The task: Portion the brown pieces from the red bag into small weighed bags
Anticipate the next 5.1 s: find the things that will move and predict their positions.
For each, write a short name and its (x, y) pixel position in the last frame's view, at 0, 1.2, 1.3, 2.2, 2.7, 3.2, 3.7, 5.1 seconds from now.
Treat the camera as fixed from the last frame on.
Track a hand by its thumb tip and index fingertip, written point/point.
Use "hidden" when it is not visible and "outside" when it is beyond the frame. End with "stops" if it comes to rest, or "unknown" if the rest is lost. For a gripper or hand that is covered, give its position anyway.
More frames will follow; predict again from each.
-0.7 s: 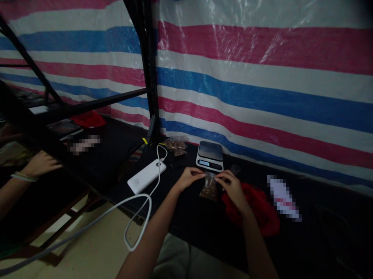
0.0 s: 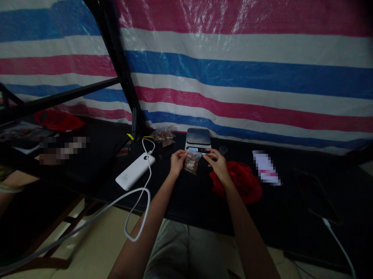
small clear bag of brown pieces: (192, 162) (197, 163) (196, 162) (196, 164) (198, 167) (199, 168) (200, 172) (159, 136)
left hand: (189, 153)/(189, 153) (189, 152)/(192, 152) (189, 151)/(192, 152) (191, 153)/(193, 155) (197, 155)/(199, 157) (198, 157)/(200, 158) (201, 158)/(202, 159) (159, 127)/(157, 128)
right hand: (204, 156)/(205, 150) (206, 153)/(202, 153) (205, 153)/(203, 153) (203, 155)/(202, 156) (201, 156)/(199, 158) (201, 158)/(199, 161) (204, 158)/(204, 160) (211, 159)/(205, 158)

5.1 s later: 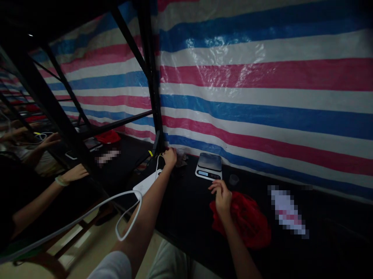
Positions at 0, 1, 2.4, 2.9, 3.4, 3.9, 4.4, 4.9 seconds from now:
red plastic bag of brown pieces: (243, 219) (234, 210) (228, 204) (226, 199) (224, 199) (226, 201) (223, 199) (223, 199)
left hand: (174, 148)/(172, 148) (223, 202)/(217, 202) (213, 201)/(213, 195) unknown
right hand: (217, 183)/(212, 182) (249, 204)/(254, 195) (243, 210)/(237, 198) (242, 216)/(230, 192) (237, 207)/(228, 189) (237, 193)/(231, 185) (246, 200)/(248, 187) (243, 201)/(241, 190)

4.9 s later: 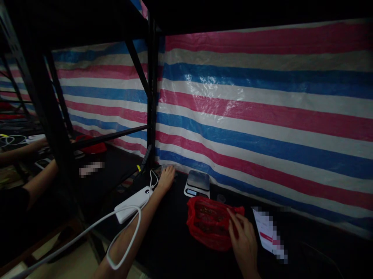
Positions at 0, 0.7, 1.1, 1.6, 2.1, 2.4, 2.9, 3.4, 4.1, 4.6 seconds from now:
small empty clear zip bag: hidden (171, 175) (192, 176) (218, 207) (217, 211) (214, 215) (214, 216) (217, 217) (216, 214) (216, 204)
left hand: (172, 177)/(176, 171) (169, 172)/(167, 173) (195, 169)/(190, 175) (222, 200)/(215, 204) (220, 208)/(218, 212) (218, 206)/(214, 212) (218, 209)/(217, 214) (219, 212)/(220, 215) (214, 206)/(211, 207) (209, 197)/(206, 205)
right hand: (231, 225)/(229, 212) (238, 226)/(230, 221) (238, 227)/(230, 219) (221, 211)/(218, 203) (215, 216)/(215, 209) (217, 214)/(212, 209) (217, 217)/(213, 210) (220, 215)/(216, 212) (220, 214)/(217, 207) (224, 206)/(225, 205)

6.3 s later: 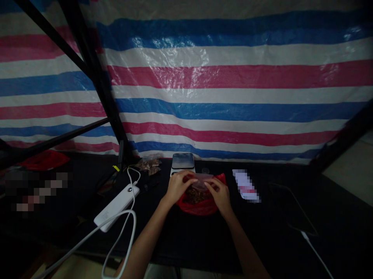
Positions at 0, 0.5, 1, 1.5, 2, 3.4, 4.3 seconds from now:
small empty clear zip bag: (200, 182) (201, 181) (199, 197) (196, 191) (195, 192) (194, 187) (199, 182)
left hand: (197, 180)/(197, 175) (192, 182)/(192, 183) (190, 185)/(193, 185) (188, 186)/(191, 187) (196, 189)/(197, 188) (189, 182)/(191, 183) (191, 188)/(192, 190)
right hand: (206, 183)/(204, 182) (203, 186)/(203, 187) (204, 189)/(201, 189) (203, 190)/(200, 192) (201, 188)/(198, 185) (198, 192)/(197, 189) (201, 190)/(201, 192)

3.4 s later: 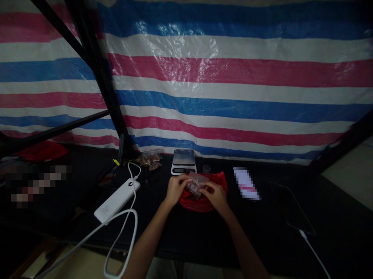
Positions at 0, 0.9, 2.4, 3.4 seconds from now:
small empty clear zip bag: (196, 184) (200, 180) (202, 190) (201, 185)
left hand: (191, 179)/(193, 180) (193, 185)/(194, 187) (193, 188)/(197, 189) (192, 186)/(195, 186)

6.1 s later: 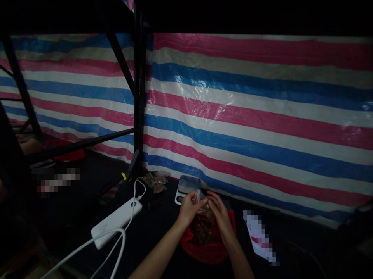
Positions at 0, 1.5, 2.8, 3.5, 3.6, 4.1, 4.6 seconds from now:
small empty clear zip bag: (202, 203) (201, 208) (206, 208) (207, 219) (207, 219) (208, 214) (209, 213)
right hand: (210, 200)/(209, 192) (208, 212)/(203, 211) (217, 212)/(210, 205) (215, 216)/(212, 212) stops

